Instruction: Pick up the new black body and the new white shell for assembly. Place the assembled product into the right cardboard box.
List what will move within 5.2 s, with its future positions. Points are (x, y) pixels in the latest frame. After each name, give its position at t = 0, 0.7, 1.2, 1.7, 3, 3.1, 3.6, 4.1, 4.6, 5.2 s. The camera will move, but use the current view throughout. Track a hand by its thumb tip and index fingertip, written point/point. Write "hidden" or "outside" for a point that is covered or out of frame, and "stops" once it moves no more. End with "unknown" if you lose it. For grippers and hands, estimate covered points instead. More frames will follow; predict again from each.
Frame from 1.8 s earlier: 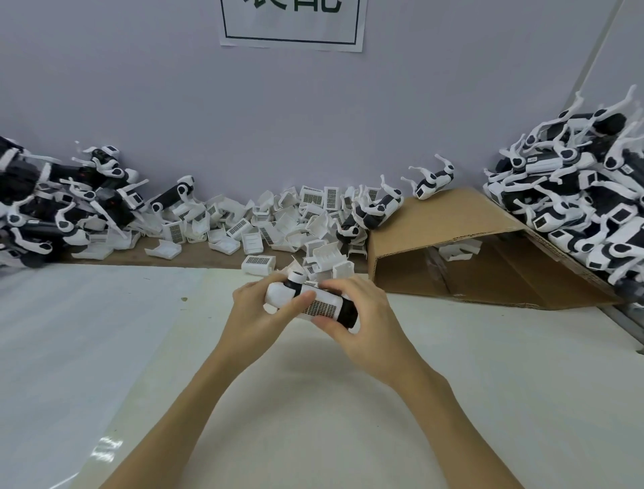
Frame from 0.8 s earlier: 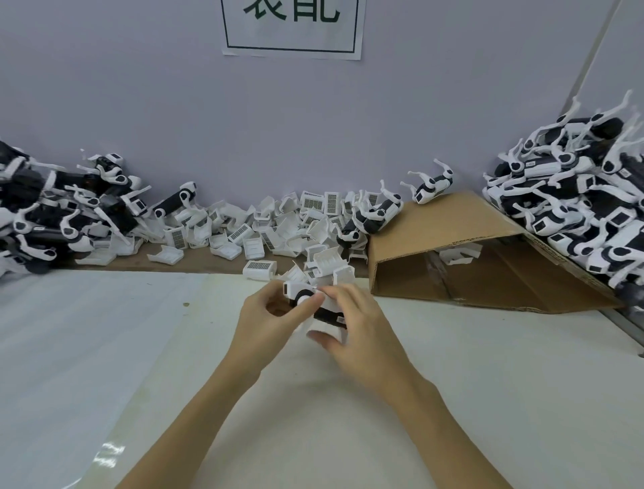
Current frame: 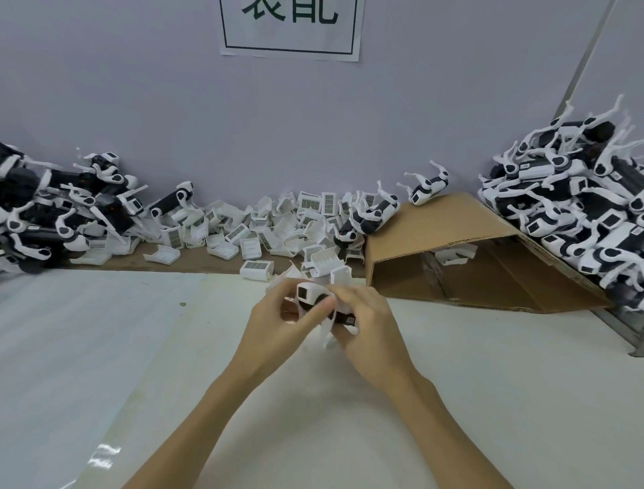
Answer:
black and white toy robot dog: (327, 305) (310, 302) (566, 111) hidden hidden hidden hidden hidden hidden hidden
black robot dog body with white legs: hidden hidden hidden hidden (277, 268) (295, 265) (296, 267) (324, 293) (330, 285) (326, 300)
left hand: (328, 293)/(324, 292) (288, 278)/(295, 275) (242, 264)/(279, 283) (242, 281)/(246, 287) (275, 292)/(295, 281) (304, 295)/(322, 275) (277, 282)/(269, 248) (305, 291)/(308, 277) (315, 307)/(306, 274) (308, 293)/(281, 257)
right hand: (329, 320)/(324, 283) (329, 306)/(320, 291) (535, 142)/(491, 158) (337, 281)/(311, 291) (352, 282)/(326, 284) (353, 282)/(335, 282) (347, 279)/(335, 270) (346, 278)/(334, 279) (350, 284)/(342, 259) (350, 283)/(347, 273)

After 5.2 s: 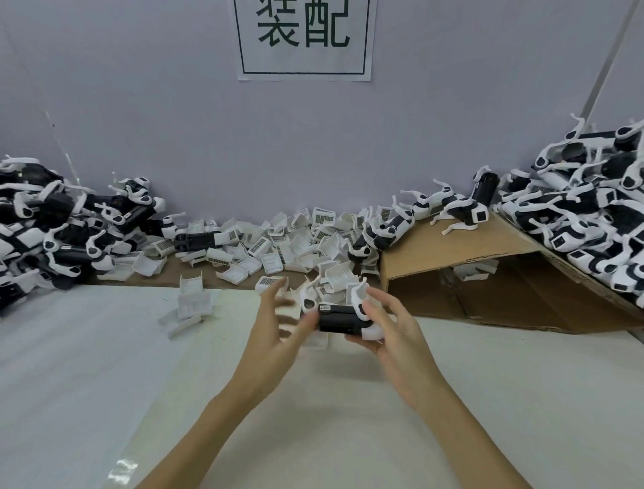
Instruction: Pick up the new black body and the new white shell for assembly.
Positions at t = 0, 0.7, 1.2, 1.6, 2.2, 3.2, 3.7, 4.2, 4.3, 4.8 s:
black robot dog body with white legs: (340, 319) (343, 311) (334, 322) (320, 311) (308, 300) (270, 301) (263, 305) (272, 311) (273, 311) (310, 335)
white shell with grille: hidden hidden hidden hidden hidden (330, 313) (345, 317) (359, 313) (352, 318) (352, 308)
left hand: (321, 313)/(294, 275) (305, 307)/(289, 267) (330, 322)/(314, 276) (316, 313)/(298, 281) (268, 299)/(286, 265) (251, 280)/(259, 295) (243, 287)/(249, 298) (254, 293)/(259, 304) (256, 294)/(262, 305) (298, 304)/(299, 328)
right hand: (364, 301)/(361, 290) (337, 324)/(364, 275) (318, 344)/(333, 291) (313, 336)/(347, 279) (318, 344)/(333, 288) (317, 339)/(307, 319) (337, 346)/(332, 316) (346, 317)/(348, 290) (362, 305)/(359, 288) (346, 310)/(341, 289)

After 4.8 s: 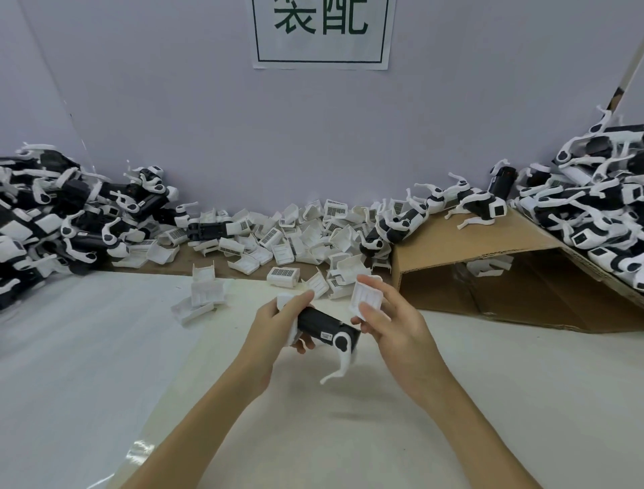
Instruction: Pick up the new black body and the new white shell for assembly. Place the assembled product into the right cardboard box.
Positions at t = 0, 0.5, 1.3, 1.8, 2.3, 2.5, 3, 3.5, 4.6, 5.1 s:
black robot dog body with white legs: (322, 326) (332, 333) (330, 332) (331, 327) (331, 323) (332, 318) (325, 318) (354, 277) hidden hidden
white shell with grille: (366, 300) (361, 317) (335, 323) (338, 322) (335, 324) (338, 322) (333, 320) (361, 273) hidden hidden
black robot dog body with white legs: (213, 230) (213, 230) (213, 230) (213, 230) (213, 230) (213, 230) (213, 230) (213, 230) (213, 231) (226, 237)
left hand: (311, 294)/(311, 318) (320, 284)/(323, 312) (312, 287)/(316, 317) (326, 290)/(323, 316) (326, 308)/(321, 280) (333, 318)/(325, 300) (322, 297)/(318, 301) (268, 274)/(292, 269) (212, 243)/(206, 219) (232, 251)/(216, 224)
right hand: (361, 301)/(355, 281) (345, 307)/(337, 310) (324, 351)/(328, 312) (327, 339)/(327, 299) (334, 332)/(336, 309) (338, 331)/(339, 304) (326, 339)/(334, 302) (349, 294)/(354, 288) (339, 314)/(327, 325) (343, 318)/(331, 329)

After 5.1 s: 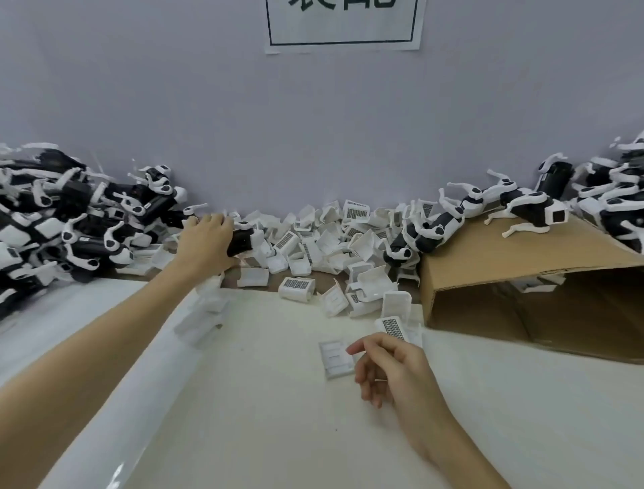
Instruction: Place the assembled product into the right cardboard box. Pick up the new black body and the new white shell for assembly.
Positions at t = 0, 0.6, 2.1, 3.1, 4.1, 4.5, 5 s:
black robot dog body with white legs: (235, 242) (369, 358) (383, 359) (346, 338) (338, 342) (360, 368) (342, 372)
left hand: (241, 258)/(224, 229) (361, 364)/(358, 324) (393, 414)/(352, 299) (315, 314)/(322, 316) (315, 316)/(318, 299) (337, 344)/(346, 304) (379, 402)/(344, 295)
right hand: (365, 345)/(351, 358) (424, 313)/(369, 342) (363, 372)/(365, 329) (360, 359)/(365, 329) (359, 367)/(371, 317) (392, 334)/(360, 401) (364, 369)/(346, 411)

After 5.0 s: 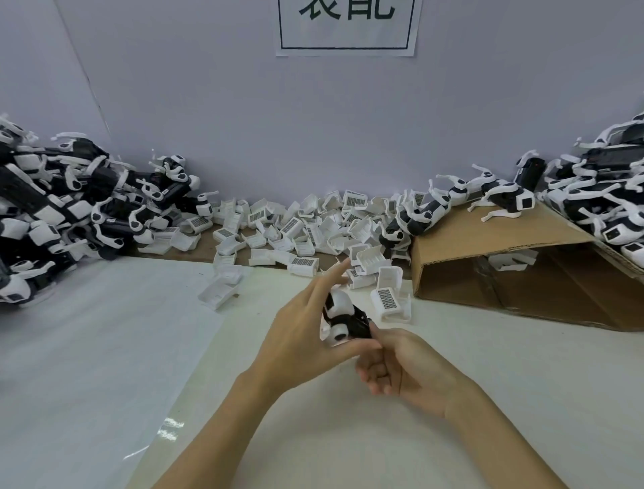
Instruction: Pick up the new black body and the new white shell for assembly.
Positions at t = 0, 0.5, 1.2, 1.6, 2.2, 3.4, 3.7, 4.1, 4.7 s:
black robot dog body with white legs: (347, 318) (357, 317) (317, 291) (349, 308) (365, 320) (351, 323) (351, 322) (350, 314) (362, 316)
white shell with grille: (386, 301) (386, 301) (401, 308) (382, 290) (416, 296) (358, 314) (358, 313) (359, 309) (375, 320)
left hand: (376, 339)/(349, 260) (346, 295)/(359, 274) (317, 276)/(306, 280) (347, 294)/(338, 292) (362, 300)/(359, 302) (339, 285)/(344, 314) (342, 286)/(344, 313) (341, 291)/(341, 297) (359, 322)/(352, 293)
right hand: (363, 323)/(349, 353) (373, 322)/(356, 334) (388, 307)/(379, 287) (387, 291)/(388, 276) (402, 289)/(407, 288) (343, 338)/(352, 288) (345, 337)/(347, 293) (352, 319)/(347, 292) (358, 335)/(366, 310)

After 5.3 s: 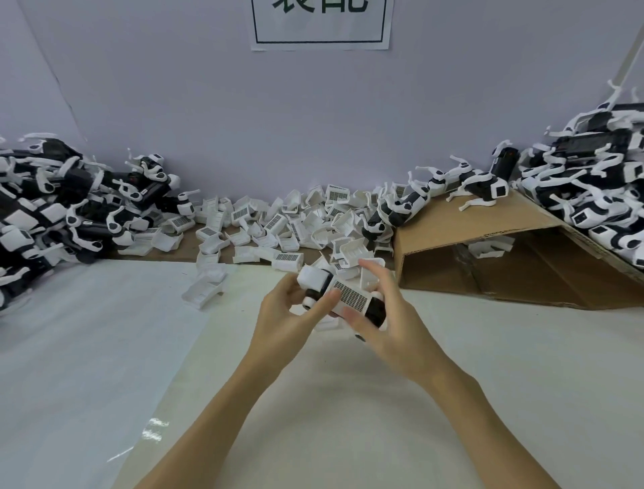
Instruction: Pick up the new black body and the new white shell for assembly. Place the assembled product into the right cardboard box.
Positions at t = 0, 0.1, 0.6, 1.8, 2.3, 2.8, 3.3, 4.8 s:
black robot dog body with white legs: hidden hidden hidden hidden (109, 225) (182, 205) (373, 278) (343, 297)
left hand: (336, 291)/(327, 281) (342, 296)/(327, 291) (325, 294)/(315, 292) (240, 245)/(234, 250) (113, 255)/(126, 235) (190, 211)/(192, 195) (354, 283)/(356, 264) (312, 267)/(335, 293)
right hand: (341, 306)/(351, 267) (334, 321)/(343, 281) (336, 322)/(344, 286) (346, 301)/(332, 311) (344, 298)/(333, 311) (349, 297)/(336, 307) (401, 270)/(373, 277) (383, 329)/(361, 276)

